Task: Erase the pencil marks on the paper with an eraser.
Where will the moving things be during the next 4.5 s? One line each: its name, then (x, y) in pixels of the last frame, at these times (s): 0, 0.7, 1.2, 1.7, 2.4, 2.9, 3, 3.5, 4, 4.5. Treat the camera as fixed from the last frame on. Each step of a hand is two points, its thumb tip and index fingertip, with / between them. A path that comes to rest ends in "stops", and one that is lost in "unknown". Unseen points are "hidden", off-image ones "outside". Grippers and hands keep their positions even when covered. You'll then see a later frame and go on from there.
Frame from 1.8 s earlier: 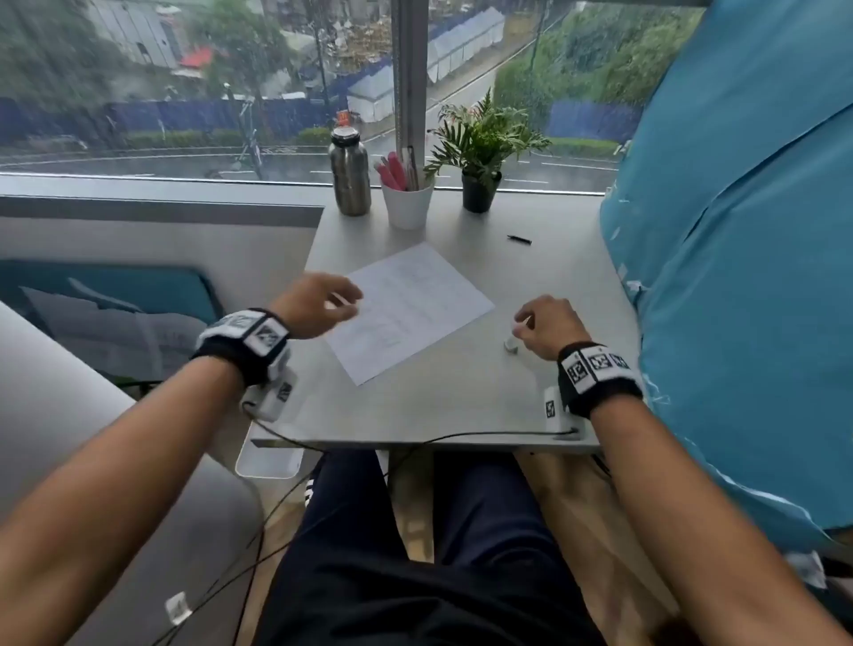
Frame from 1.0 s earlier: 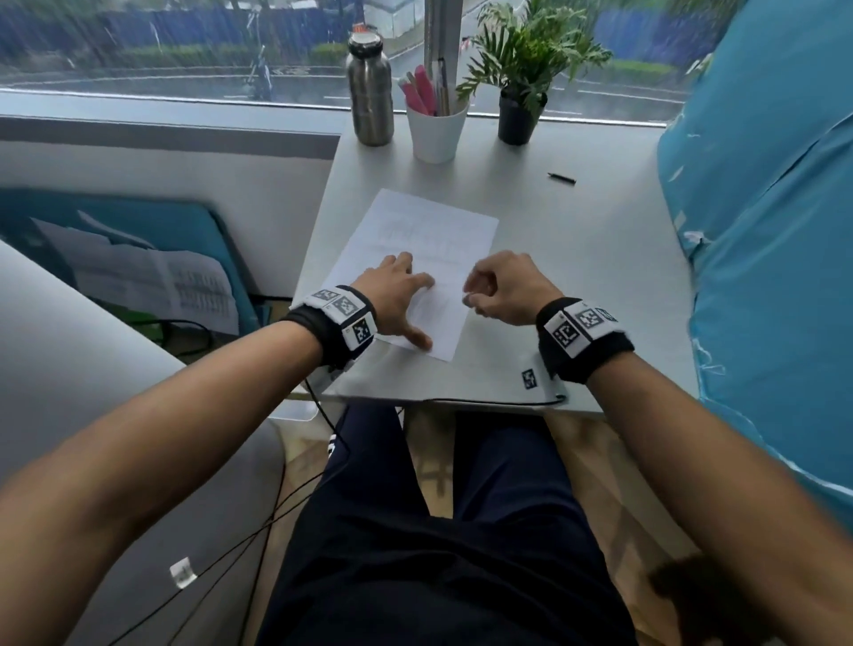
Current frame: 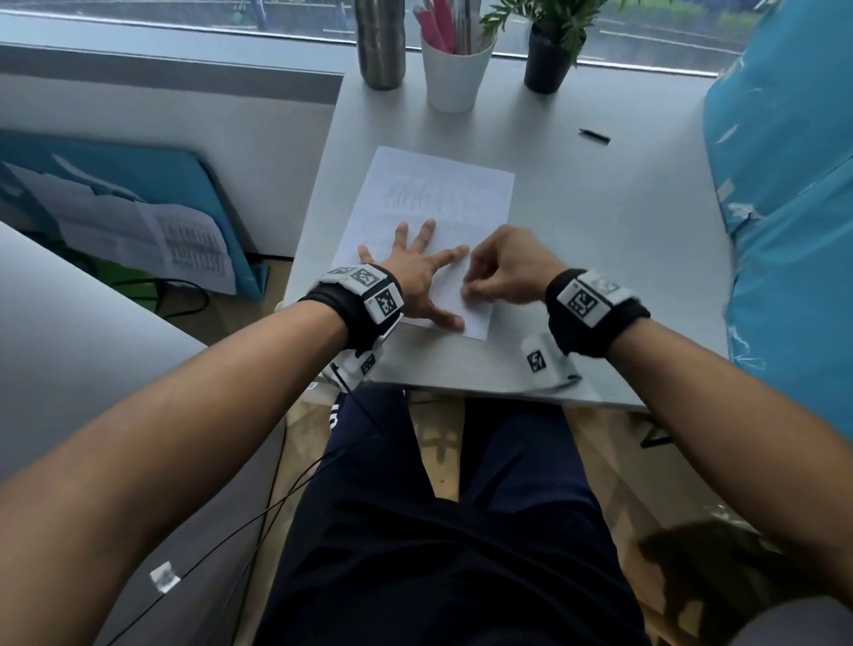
right hand: (472, 287)/(473, 283) (466, 296)/(470, 292) (470, 285)/(472, 282) (476, 281)/(480, 277) (481, 270)/(484, 266) (471, 277)/(476, 274) (473, 269)/(476, 267) (481, 260)/(484, 257) (476, 258)/(477, 254) (472, 259)/(475, 255)

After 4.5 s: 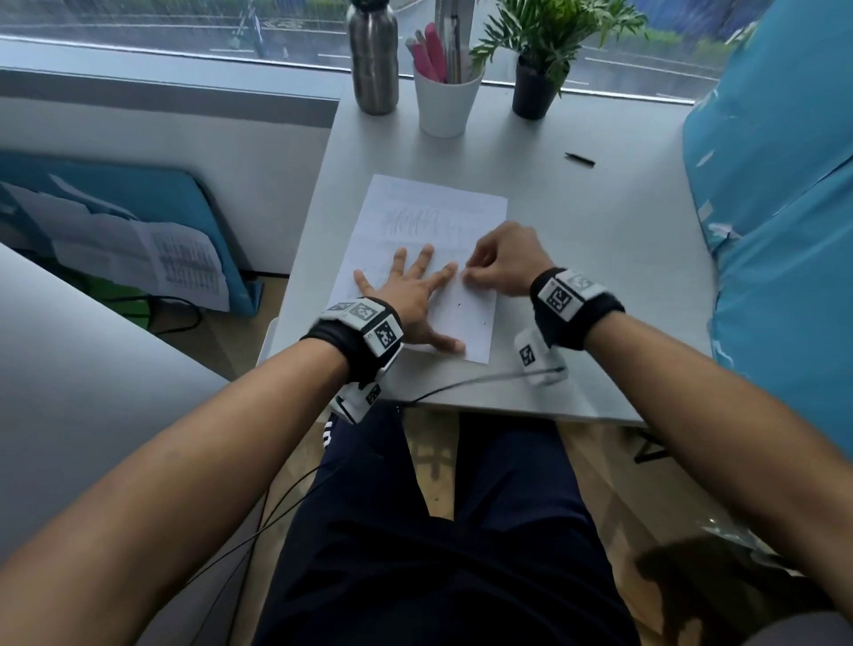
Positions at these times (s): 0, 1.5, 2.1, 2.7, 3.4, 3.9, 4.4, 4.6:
left hand: (464, 354)/(454, 264) (441, 346)/(456, 259) (447, 347)/(455, 259) (448, 349)/(457, 259) (452, 348)/(460, 257) stops
right hand: (465, 277)/(468, 273) (454, 291)/(456, 291) (448, 313)/(452, 311) (459, 307)/(462, 305) (471, 304)/(474, 302) (488, 268)/(492, 265) (470, 299)/(470, 296) (478, 255)/(479, 254)

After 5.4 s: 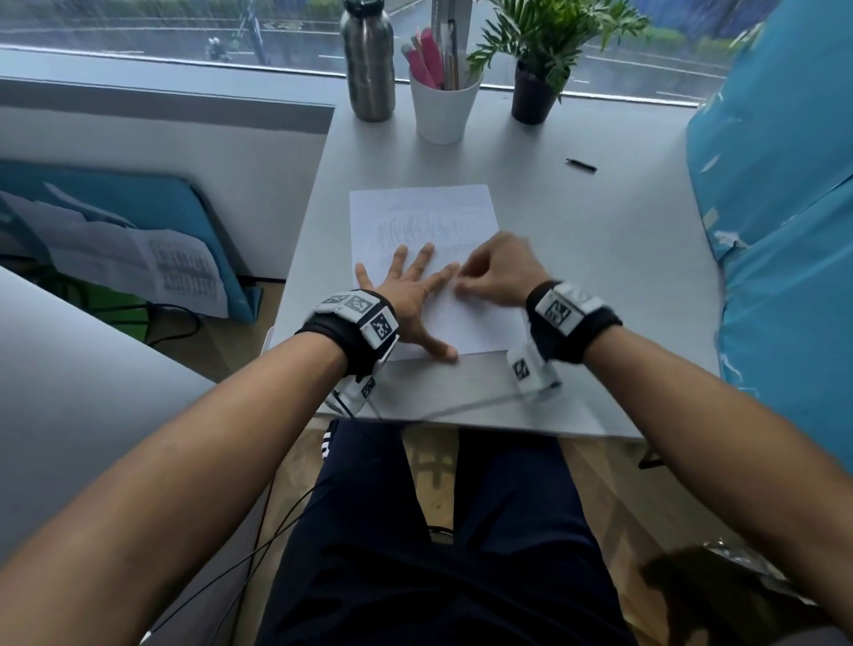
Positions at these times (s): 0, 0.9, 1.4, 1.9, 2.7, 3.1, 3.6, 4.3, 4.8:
left hand: (456, 364)/(454, 264) (457, 364)/(456, 264) (455, 365)/(457, 264) (436, 349)/(456, 264) (441, 355)/(451, 261) (443, 358)/(451, 263) (444, 357)/(451, 261) (443, 367)/(453, 263) (444, 367)/(454, 264)
right hand: (459, 284)/(461, 283) (467, 281)/(469, 278) (458, 315)/(460, 311) (482, 291)/(480, 290) (465, 287)/(463, 285) (451, 311)/(454, 308) (442, 325)/(447, 323) (460, 301)/(462, 298) (464, 313)/(463, 310)

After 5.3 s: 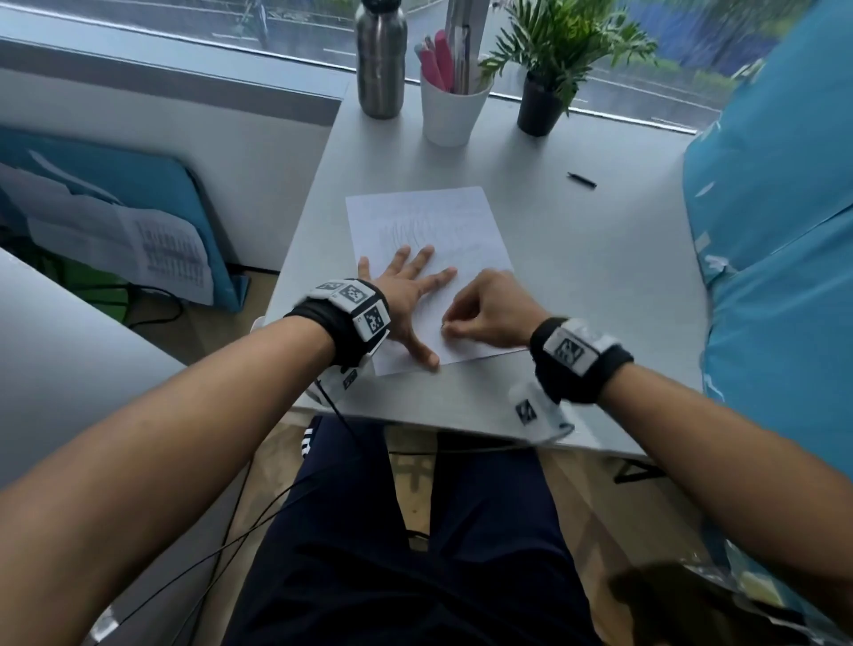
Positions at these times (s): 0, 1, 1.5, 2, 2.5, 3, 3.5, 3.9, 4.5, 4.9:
left hand: (435, 369)/(452, 266) (435, 371)/(451, 268) (436, 371)/(452, 269) (438, 371)/(451, 266) (439, 371)/(438, 255) (438, 369)/(439, 254) (438, 372)/(440, 256) (436, 373)/(447, 261) (418, 369)/(446, 270) (425, 372)/(447, 267)
right hand: (450, 329)/(452, 325) (460, 286)/(463, 285) (456, 293)/(458, 293) (443, 307)/(448, 309) (435, 308)/(443, 310) (437, 303)/(443, 305) (455, 282)/(459, 281) (448, 307)/(453, 304) (465, 288)/(471, 286) (457, 294)/(461, 296)

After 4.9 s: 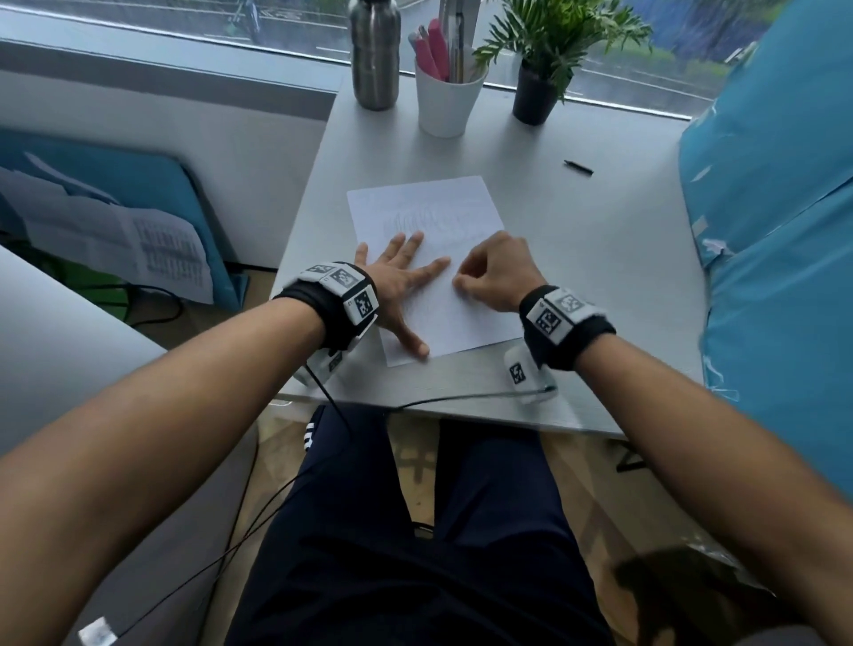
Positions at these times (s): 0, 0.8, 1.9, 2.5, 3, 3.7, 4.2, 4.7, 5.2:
right hand: (456, 282)/(460, 284) (457, 297)/(460, 296) (451, 282)/(454, 280) (448, 282)/(452, 281) (458, 281)/(460, 280) (455, 301)/(458, 299) (447, 290)/(452, 289) (433, 313)/(435, 312) (426, 323)/(429, 323)

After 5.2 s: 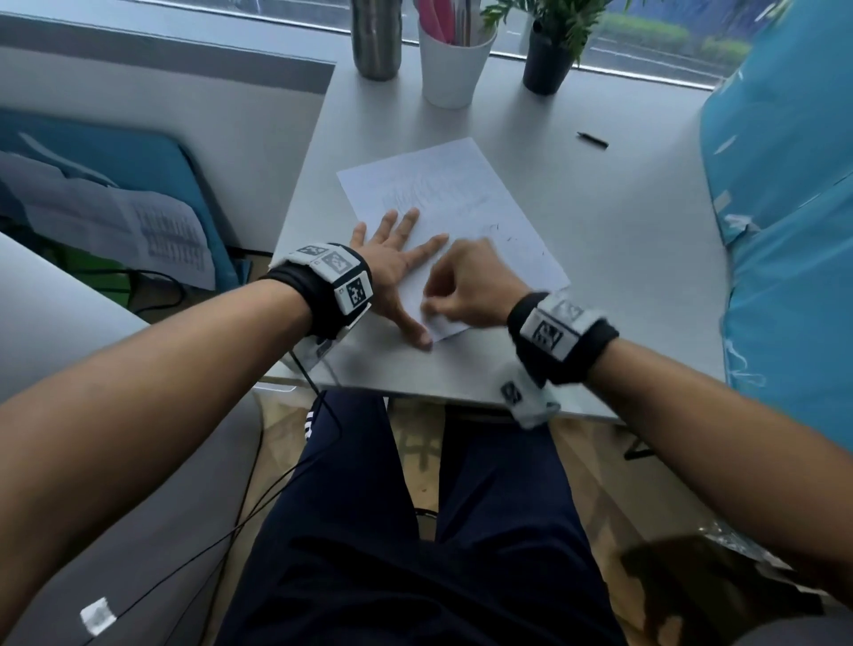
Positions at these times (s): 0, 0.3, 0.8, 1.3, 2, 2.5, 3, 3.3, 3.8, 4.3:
right hand: (430, 304)/(434, 304) (429, 300)/(434, 298) (447, 263)/(452, 260) (440, 278)/(448, 277) (444, 261)/(450, 261) (440, 269)/(448, 270) (422, 299)/(430, 300) (425, 296)/(433, 297) (423, 288)/(432, 290) (434, 256)/(441, 259)

